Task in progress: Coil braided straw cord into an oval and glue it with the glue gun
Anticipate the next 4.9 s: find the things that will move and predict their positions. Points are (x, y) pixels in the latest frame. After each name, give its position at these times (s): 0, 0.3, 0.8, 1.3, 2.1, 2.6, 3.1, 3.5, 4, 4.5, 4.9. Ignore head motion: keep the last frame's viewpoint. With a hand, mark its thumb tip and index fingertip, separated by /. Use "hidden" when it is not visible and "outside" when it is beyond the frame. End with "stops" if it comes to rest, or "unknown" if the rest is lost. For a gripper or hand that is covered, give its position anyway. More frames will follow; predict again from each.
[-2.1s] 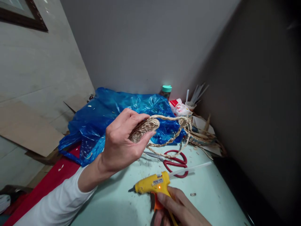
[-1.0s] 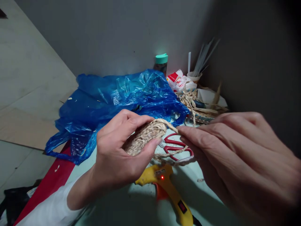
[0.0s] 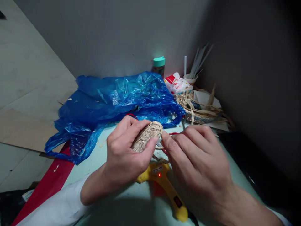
oval coil of braided straw cord: (148, 136) (148, 130) (149, 140) (163, 145) (158, 152) (157, 154) (158, 162) (150, 178) (160, 191) (162, 159) (173, 157)
left hand: (153, 134)/(151, 123) (152, 130)/(149, 121) (152, 127)/(147, 116) (118, 101)/(117, 98) (155, 125)/(157, 118) (158, 132)/(158, 123) (157, 132)/(159, 127) (157, 140)/(160, 135) (166, 148)/(167, 141) (156, 128)/(155, 122) (153, 119)/(155, 113)
right hand: (168, 144)/(162, 140) (166, 141)/(159, 128) (157, 139)/(154, 123) (168, 135)/(165, 121) (164, 142)/(161, 127) (163, 146)/(158, 130) (171, 136)/(165, 130) (181, 127)/(176, 121) (175, 128)/(168, 118) (164, 145)/(161, 137) (166, 141)/(162, 137)

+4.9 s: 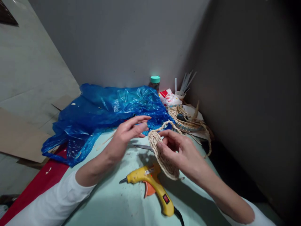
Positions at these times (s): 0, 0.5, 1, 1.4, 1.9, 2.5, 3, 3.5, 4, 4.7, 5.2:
oval coil of braided straw cord: (163, 156) (165, 156) (164, 155) (163, 155) (161, 160) (154, 173) (172, 156) (173, 160) (172, 157) (173, 158) (167, 155)
left hand: (149, 123)/(151, 120) (144, 124)/(144, 123) (149, 128)/(136, 142) (156, 138)/(152, 133) (146, 139)/(140, 157) (132, 124)/(132, 141) (141, 123)/(144, 122) (143, 129)/(145, 137) (147, 128)/(149, 132) (146, 122)/(143, 139) (152, 139)/(149, 147)
right hand: (158, 142)/(155, 140) (161, 141)/(158, 136) (163, 143)/(160, 137) (162, 145)/(159, 138) (160, 150)/(157, 145) (155, 157)/(153, 155) (168, 140)/(164, 135) (170, 142)/(166, 136) (169, 140)/(164, 135) (171, 141)/(165, 135) (163, 142)/(160, 137)

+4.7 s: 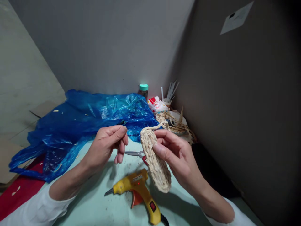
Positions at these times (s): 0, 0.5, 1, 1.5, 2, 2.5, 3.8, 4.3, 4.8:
oval coil of braided straw cord: (156, 161) (151, 159) (149, 160) (146, 162) (146, 163) (147, 163) (145, 165) stops
left hand: (131, 128)/(129, 144) (137, 144)/(134, 152) (79, 97)/(62, 88) (117, 119)/(123, 120) (110, 119)/(106, 130) (115, 119)/(113, 119) (117, 121)/(109, 134) (124, 126)/(125, 127) (124, 126)/(123, 129)
right hand: (153, 144)/(149, 140) (147, 146)/(145, 141) (146, 147)/(144, 143) (145, 152)/(142, 146) (146, 151)/(143, 145) (146, 151)/(143, 146) (145, 153)/(142, 150) stops

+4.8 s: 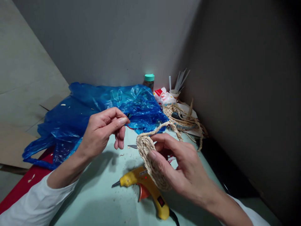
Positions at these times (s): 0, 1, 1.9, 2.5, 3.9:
left hand: (129, 119)/(128, 123) (128, 119)/(123, 126) (137, 132)/(137, 138) (133, 126)/(135, 130) (147, 141)/(145, 134)
right hand: (153, 152)/(149, 147) (151, 151)/(147, 145) (153, 149)/(149, 144) (154, 149)/(151, 144) (156, 146)/(153, 142)

